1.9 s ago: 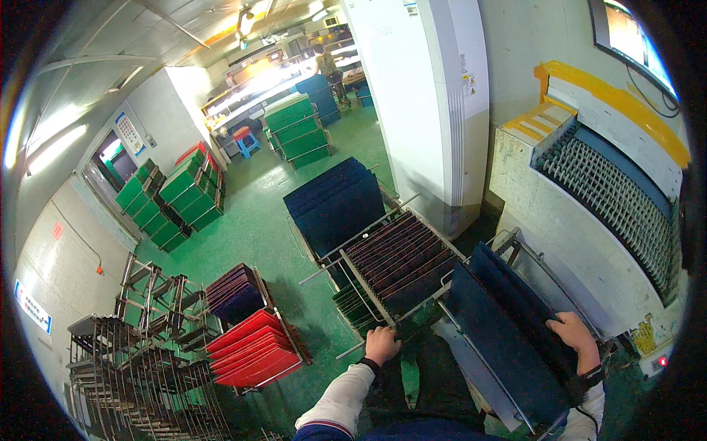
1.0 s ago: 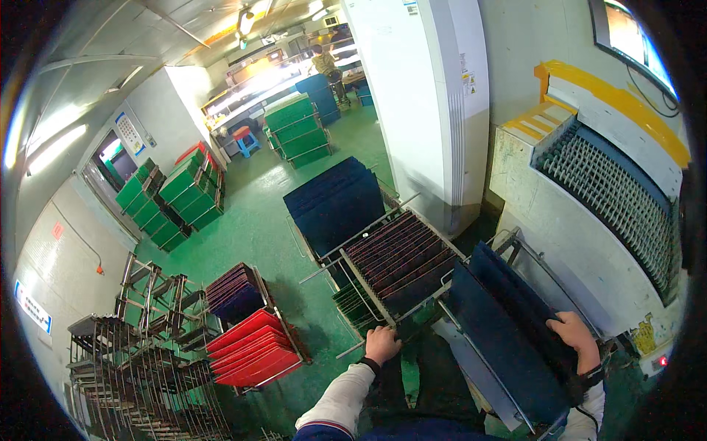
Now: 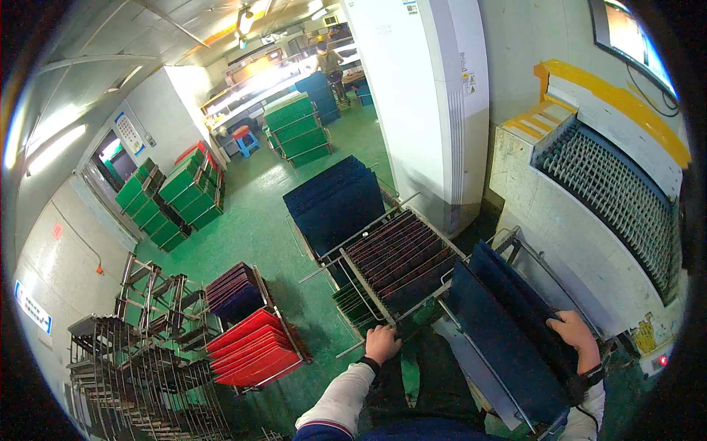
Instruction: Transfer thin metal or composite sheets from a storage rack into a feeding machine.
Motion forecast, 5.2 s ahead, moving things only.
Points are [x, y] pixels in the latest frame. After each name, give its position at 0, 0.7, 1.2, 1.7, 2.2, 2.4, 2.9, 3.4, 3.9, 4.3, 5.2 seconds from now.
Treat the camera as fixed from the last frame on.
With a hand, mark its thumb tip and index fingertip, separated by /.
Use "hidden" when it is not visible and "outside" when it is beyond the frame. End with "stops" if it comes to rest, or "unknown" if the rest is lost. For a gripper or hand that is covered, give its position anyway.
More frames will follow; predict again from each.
thin blue sheet: [519, 288] [519, 288] [519, 288] [519, 288] [519, 288] [519, 288] [519, 288] [519, 288] [524, 297] [535, 299] [639, 173]
right hand: [549, 324]/[551, 326] [549, 324]/[552, 326] [549, 324]/[551, 326] [549, 324]/[551, 326] [549, 324]/[551, 325] [549, 324]/[551, 326] [549, 324]/[551, 326] [549, 323]/[552, 326] [545, 326]/[551, 323] [554, 320]/[564, 317] [657, 211]/[658, 213]

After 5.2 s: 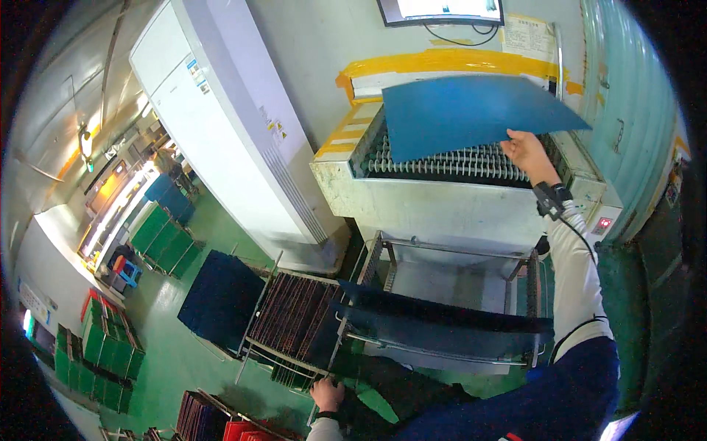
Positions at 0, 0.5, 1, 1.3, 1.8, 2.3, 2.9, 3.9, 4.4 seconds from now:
thin blue sheet: hidden hidden hidden hidden hidden [432, 305] [422, 296] [483, 125] [471, 171]
right hand: [508, 130]/[510, 130] [475, 148]/[475, 149] [471, 142]/[473, 146] [465, 158]/[472, 156] [456, 159]/[461, 157] [456, 289]/[453, 281] [465, 308]/[471, 300] [549, 132]/[547, 133] [490, 204]/[488, 205]

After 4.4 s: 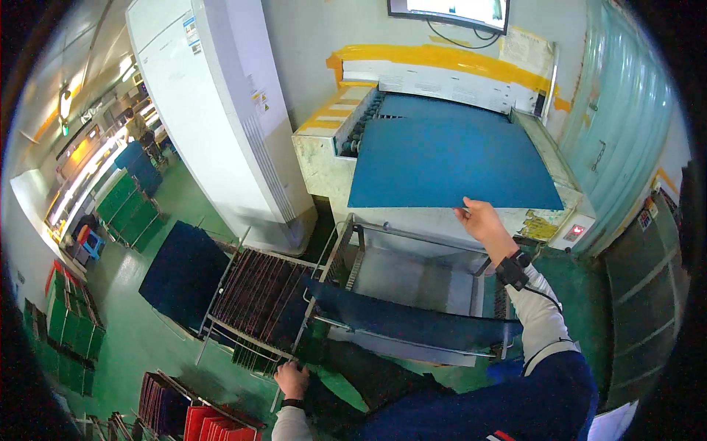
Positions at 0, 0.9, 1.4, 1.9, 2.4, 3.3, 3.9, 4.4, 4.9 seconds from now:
thin blue sheet: [453, 163] [447, 159] [446, 154] [444, 150] [412, 164] stops
right hand: [466, 197]/[464, 199] [453, 188]/[448, 194] [451, 184]/[447, 189] [452, 177]/[445, 183] [425, 293]/[421, 293] [428, 311]/[438, 308] [432, 281]/[441, 291] [433, 284]/[440, 292] [434, 273]/[443, 277]

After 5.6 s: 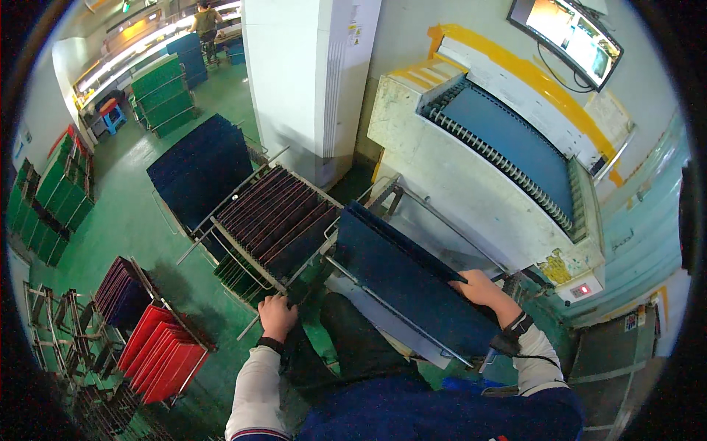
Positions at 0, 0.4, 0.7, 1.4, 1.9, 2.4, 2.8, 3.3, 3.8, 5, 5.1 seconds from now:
thin blue sheet: [411, 247] [411, 247] [411, 247] [411, 245] [411, 245] [411, 245] [411, 245] [411, 245] [411, 245] [471, 211] [474, 198]

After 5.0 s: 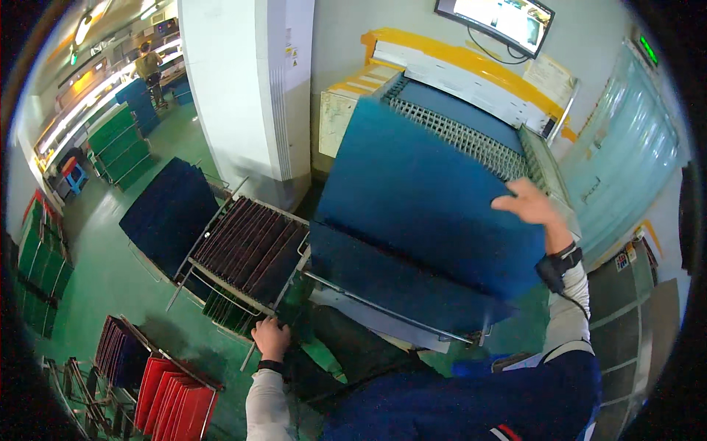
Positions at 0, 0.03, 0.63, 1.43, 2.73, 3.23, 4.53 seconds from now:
thin blue sheet: [431, 198] [431, 185] [465, 136] [456, 146] [456, 142] [458, 138] [453, 126]
right hand: [496, 205]/[506, 197] [504, 196]/[514, 188] [497, 175]/[496, 173] [469, 179]/[465, 183] [467, 170]/[464, 173] [468, 169]/[464, 171] [431, 261]/[432, 267]

